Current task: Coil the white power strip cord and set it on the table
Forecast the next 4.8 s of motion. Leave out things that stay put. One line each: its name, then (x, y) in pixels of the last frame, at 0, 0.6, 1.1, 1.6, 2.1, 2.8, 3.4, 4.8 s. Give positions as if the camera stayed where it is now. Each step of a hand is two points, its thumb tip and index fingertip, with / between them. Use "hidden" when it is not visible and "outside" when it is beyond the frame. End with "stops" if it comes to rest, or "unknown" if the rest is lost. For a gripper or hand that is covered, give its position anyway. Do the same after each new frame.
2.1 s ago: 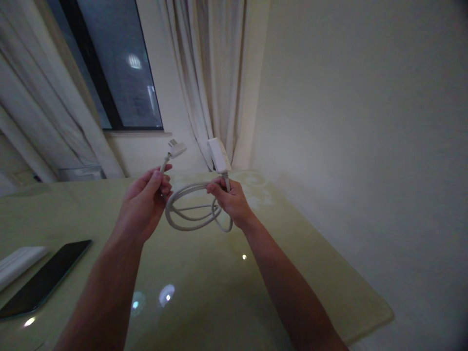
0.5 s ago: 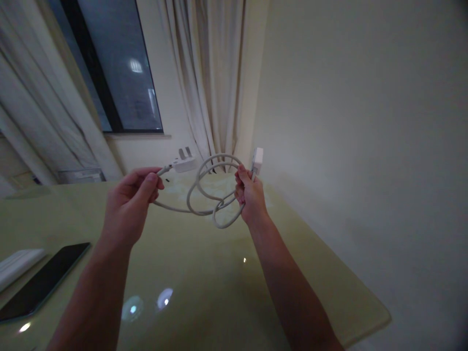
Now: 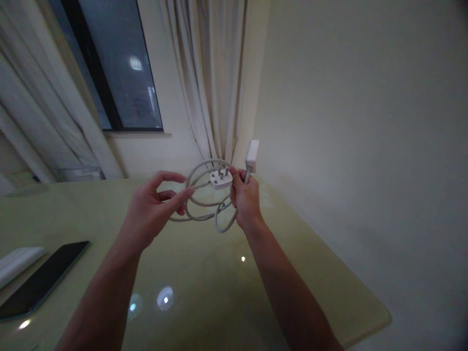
white power strip with cord: (216, 187) (206, 191) (200, 191) (200, 192) (196, 196) (183, 198) (163, 194) (187, 214)
left hand: (195, 192)/(187, 181) (188, 192)/(185, 188) (155, 185)/(147, 180) (170, 174)/(182, 171) (169, 172)/(172, 172) (142, 170)/(133, 171) (110, 165)/(108, 164) (179, 191)/(184, 194)
right hand: (230, 164)/(231, 179) (208, 176)/(210, 184) (199, 183)/(203, 190) (206, 177)/(207, 181) (233, 164)/(224, 191) (211, 190)/(214, 191) (184, 232)/(178, 220) (199, 213)/(203, 204)

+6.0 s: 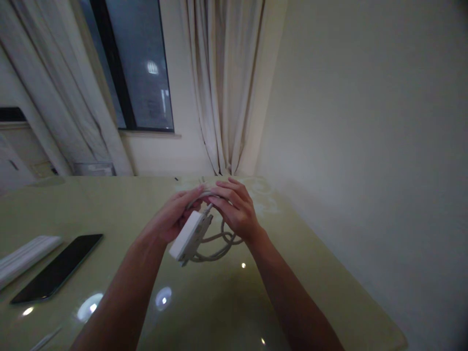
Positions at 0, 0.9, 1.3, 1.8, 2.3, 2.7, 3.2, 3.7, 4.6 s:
white power strip with cord: (199, 232) (214, 221) (209, 234) (204, 233) (181, 226) (156, 220) (156, 220) (156, 220) (206, 221)
left hand: (204, 187)/(201, 198) (193, 197)/(194, 204) (206, 221)/(202, 220) (196, 204)/(194, 213) unknown
right hand: (211, 204)/(205, 203) (212, 193)/(214, 188) (212, 214)/(211, 212) (221, 208)/(218, 208) (223, 211)/(221, 212) (208, 239)/(210, 237) (207, 248)/(211, 244) (209, 245)/(214, 252) (239, 211)/(219, 223)

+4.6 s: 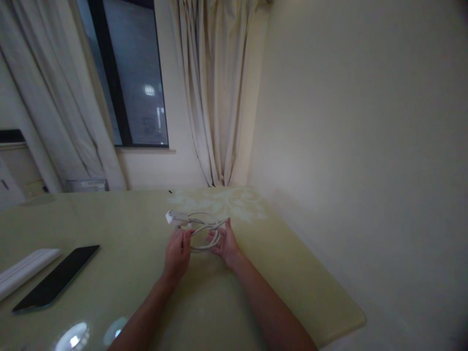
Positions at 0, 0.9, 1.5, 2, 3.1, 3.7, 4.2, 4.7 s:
white power strip with cord: (198, 228) (193, 236) (197, 243) (198, 248) (194, 239) (196, 237) (196, 237) (186, 239)
left hand: (188, 234)/(194, 234) (174, 224)/(178, 226) (193, 241)/(191, 234) (190, 238)/(188, 239) (151, 231)/(153, 232) (162, 237)/(165, 235) stops
right hand: (228, 217)/(210, 230) (212, 230)/(206, 224) (211, 231)/(210, 235) (216, 237)/(210, 237) (242, 213)/(243, 221) (224, 231)/(221, 241) (209, 234)/(206, 247) (192, 254)/(191, 252)

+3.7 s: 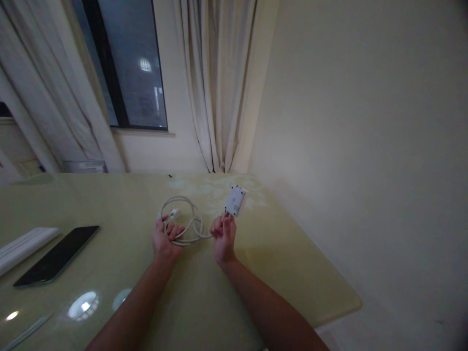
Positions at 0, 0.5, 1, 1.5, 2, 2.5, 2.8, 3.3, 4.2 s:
white power strip with cord: (197, 221) (197, 222) (187, 223) (188, 222) (187, 234) (192, 230) (195, 230) (197, 236) (192, 179)
left hand: (163, 220)/(167, 219) (168, 218)/(172, 216) (166, 219)/(168, 217) (149, 219)/(151, 218) (167, 221)/(168, 218) (183, 215)/(183, 215) (189, 222)/(183, 217) (199, 229)/(199, 220) (192, 182)/(184, 171)
right hand: (227, 217)/(223, 227) (211, 219)/(207, 232) (193, 238)/(193, 235) (201, 227)/(205, 218) (188, 240)/(187, 245) (195, 242)/(191, 234) (198, 233)/(193, 215) (200, 231)/(197, 220) (196, 197)/(211, 183)

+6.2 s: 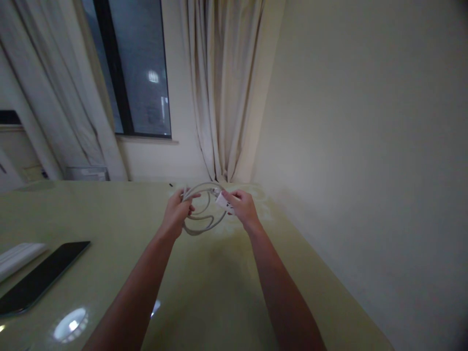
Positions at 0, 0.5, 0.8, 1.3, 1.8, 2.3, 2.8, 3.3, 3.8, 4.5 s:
white power strip with cord: (206, 207) (206, 199) (199, 207) (198, 195) (201, 192) (213, 206) (190, 228) (210, 222) (225, 223) (216, 210)
left hand: (198, 201)/(195, 192) (179, 198)/(173, 194) (195, 187)/(197, 192) (203, 189)/(200, 199) (210, 189)/(208, 201) (217, 195)/(207, 210) (177, 189)/(173, 194) (205, 201)/(204, 209) (206, 254)/(215, 241) (202, 197)/(199, 196)
right hand: (222, 191)/(225, 200) (245, 181)/(243, 189) (234, 198)/(242, 200) (226, 213)/(232, 211) (213, 197)/(207, 201) (221, 197)/(220, 194) (226, 197)/(218, 193) (236, 183)/(242, 173) (269, 177)/(276, 175) (233, 185)/(246, 178)

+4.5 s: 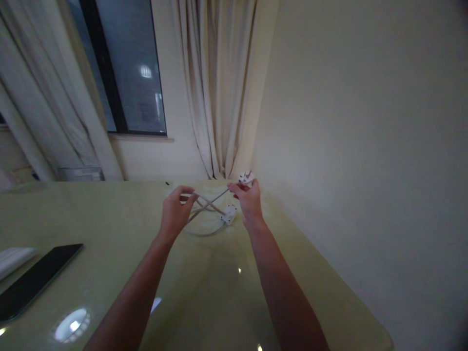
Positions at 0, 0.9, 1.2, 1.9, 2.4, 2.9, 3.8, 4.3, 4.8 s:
white power strip with cord: (214, 208) (208, 213) (206, 215) (211, 213) (222, 209) (223, 215) (187, 215) (190, 209) (199, 230)
left hand: (199, 195)/(195, 194) (207, 195)/(204, 183) (213, 210)/(210, 190) (161, 183)/(150, 177) (210, 248)/(218, 232) (219, 220)/(216, 218) (148, 165)/(159, 181) (124, 168)/(129, 176) unknown
right hand: (229, 182)/(243, 174) (199, 202)/(214, 179) (202, 202)/(210, 186) (238, 181)/(239, 184) (256, 171)/(252, 172) (253, 171)/(249, 172) (205, 184)/(184, 213) (263, 182)/(263, 184) (268, 181)/(265, 185)

